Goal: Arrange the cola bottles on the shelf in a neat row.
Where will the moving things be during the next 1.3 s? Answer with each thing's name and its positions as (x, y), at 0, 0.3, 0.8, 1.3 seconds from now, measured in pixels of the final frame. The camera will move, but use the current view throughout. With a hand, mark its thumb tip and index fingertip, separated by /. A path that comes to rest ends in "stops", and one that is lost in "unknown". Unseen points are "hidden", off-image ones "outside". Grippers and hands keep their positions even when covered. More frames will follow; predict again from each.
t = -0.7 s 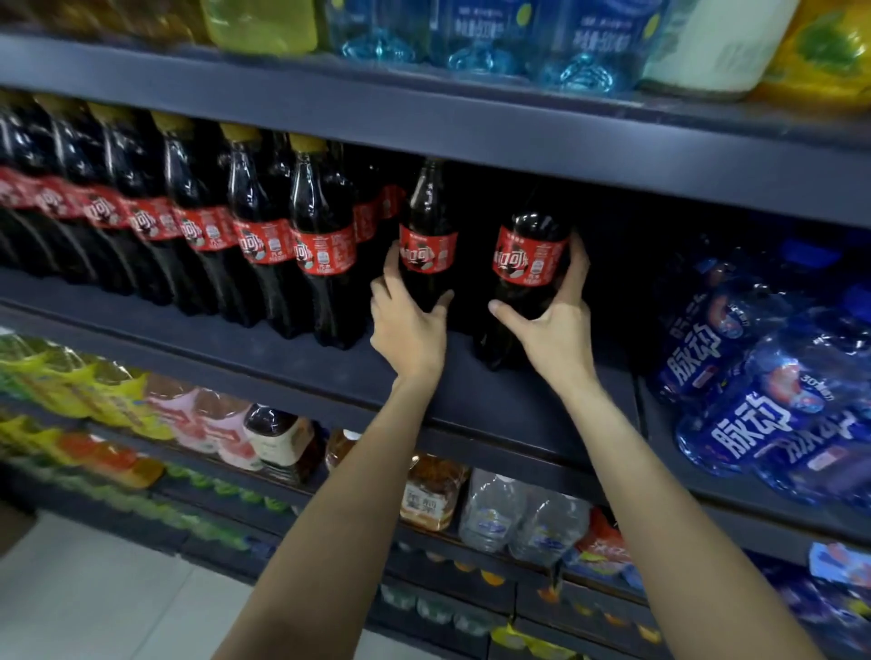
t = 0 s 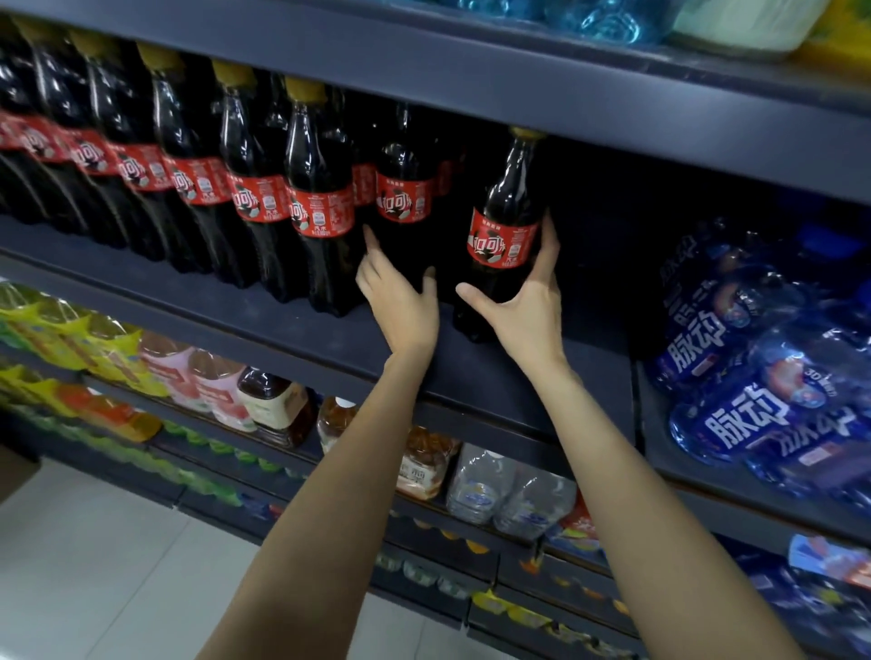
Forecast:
cola bottle with red label: (499, 242) (454, 234) (384, 227) (383, 229)
left hand: (429, 266)/(367, 228) (339, 273)/(300, 233) (328, 268)/(285, 207) (319, 281)/(290, 210)
right hand: (461, 287)/(539, 215) (418, 275)/(482, 220) (351, 268)/(419, 215) (339, 269)/(421, 220)

